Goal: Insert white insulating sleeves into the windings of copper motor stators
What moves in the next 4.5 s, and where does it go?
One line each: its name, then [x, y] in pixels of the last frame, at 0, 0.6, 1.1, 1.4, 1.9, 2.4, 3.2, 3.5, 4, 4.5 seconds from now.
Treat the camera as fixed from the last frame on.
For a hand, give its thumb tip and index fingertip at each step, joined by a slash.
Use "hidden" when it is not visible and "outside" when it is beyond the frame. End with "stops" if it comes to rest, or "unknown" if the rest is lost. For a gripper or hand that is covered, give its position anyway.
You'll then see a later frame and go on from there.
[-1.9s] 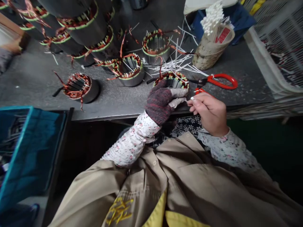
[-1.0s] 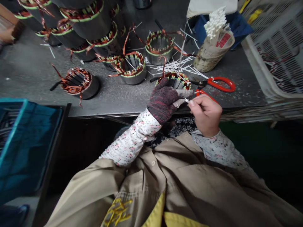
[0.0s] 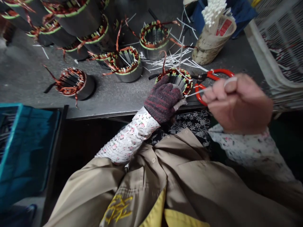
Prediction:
copper-wound motor stator: [174, 84] [177, 86] [173, 90] [173, 88] [173, 89] [165, 86] [160, 88] [160, 88] [158, 87] [108, 26]
red-handled scissors: [208, 83] [211, 83] [201, 86] [215, 90] [212, 105] [214, 83] stops
white plastic strip: [204, 91] [197, 72] [184, 80] [185, 81] hidden hidden hidden hidden hidden hidden
left hand: [185, 100]/[179, 100] [183, 107]/[175, 98] [176, 109]/[169, 97] [177, 110]/[171, 96] [177, 111]/[173, 97] [167, 108]/[165, 91] [164, 93]/[160, 90] [167, 91]/[163, 89] [159, 84]/[159, 84] [139, 63]/[127, 55]
right hand: [215, 78]/[221, 94] [215, 91]/[209, 75] [194, 90]/[196, 79] [207, 98]/[203, 83] [201, 107]/[196, 96] [197, 88]/[196, 79] [167, 85]/[166, 84] [167, 84]/[165, 84] [167, 75]/[171, 85] [168, 76]/[171, 88]

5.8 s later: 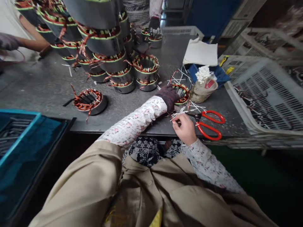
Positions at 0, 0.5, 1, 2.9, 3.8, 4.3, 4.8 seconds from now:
copper-wound motor stator: hidden [162, 90] [149, 115] [167, 114] stops
white plastic strip: hidden hidden hidden [184, 131] [179, 123] [178, 124] [189, 126]
right hand: [173, 120]/[174, 122] [163, 104]/[161, 102] [181, 100]/[179, 99] [195, 147]/[191, 151] [179, 123]/[180, 129] [180, 125]/[180, 131] [194, 129]/[191, 137]

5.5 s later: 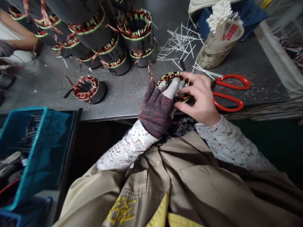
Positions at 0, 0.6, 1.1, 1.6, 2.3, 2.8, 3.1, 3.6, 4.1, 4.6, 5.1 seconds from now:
white plastic strip: hidden hidden hidden [193, 105] [184, 98] [187, 100] [184, 101] [185, 80] [186, 76] hidden hidden
left hand: [178, 103]/[181, 83] [167, 98]/[170, 98] [179, 106]/[173, 100] [181, 102]/[181, 89] [180, 94]/[183, 90] [181, 97]/[185, 93] [181, 98]/[177, 98] [183, 104]/[186, 96] [170, 102]/[172, 100] [183, 104]/[176, 101] [182, 103]/[182, 85]
right hand: [172, 99]/[175, 95] [184, 93]/[187, 96] [212, 33]/[218, 31] [203, 124]/[203, 128] [185, 98]/[187, 104] [190, 98]/[194, 111] [201, 105]/[197, 117] [190, 76]/[189, 86] [209, 64]/[210, 68] [227, 18]/[234, 23] [205, 122]/[199, 123]

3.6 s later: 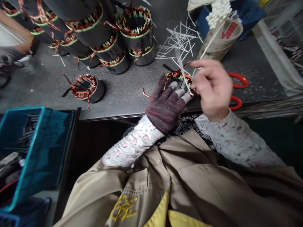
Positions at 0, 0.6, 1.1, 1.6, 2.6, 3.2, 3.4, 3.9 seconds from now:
copper-wound motor stator: [178, 87] [179, 89] [173, 88] [172, 86] [179, 85] [175, 86] [172, 87] [172, 86]
white plastic strip: hidden hidden hidden [204, 94] [208, 104] [205, 102] [195, 108] [180, 93]
left hand: [183, 103]/[186, 95] [170, 101]/[172, 99] [183, 103]/[175, 100] [181, 102]/[182, 83] [180, 102]/[202, 74] [185, 101]/[192, 75] [182, 101]/[185, 78] [179, 96]/[182, 73]
right hand: [190, 74]/[189, 84] [209, 63]/[210, 67] [226, 16]/[233, 22] [205, 121]/[199, 122] [203, 116]/[193, 116] [216, 122]/[206, 123] [213, 117]/[202, 124] [185, 93]/[184, 101]

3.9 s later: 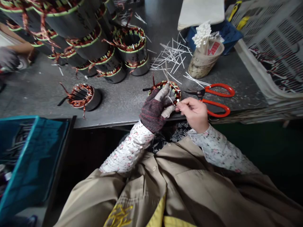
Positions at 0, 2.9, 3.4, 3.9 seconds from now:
white plastic strip: [173, 102] hidden hidden [180, 93]
left hand: [172, 106]/[174, 85] [169, 117]/[175, 107] [171, 117]/[175, 110] [176, 116]/[173, 104]

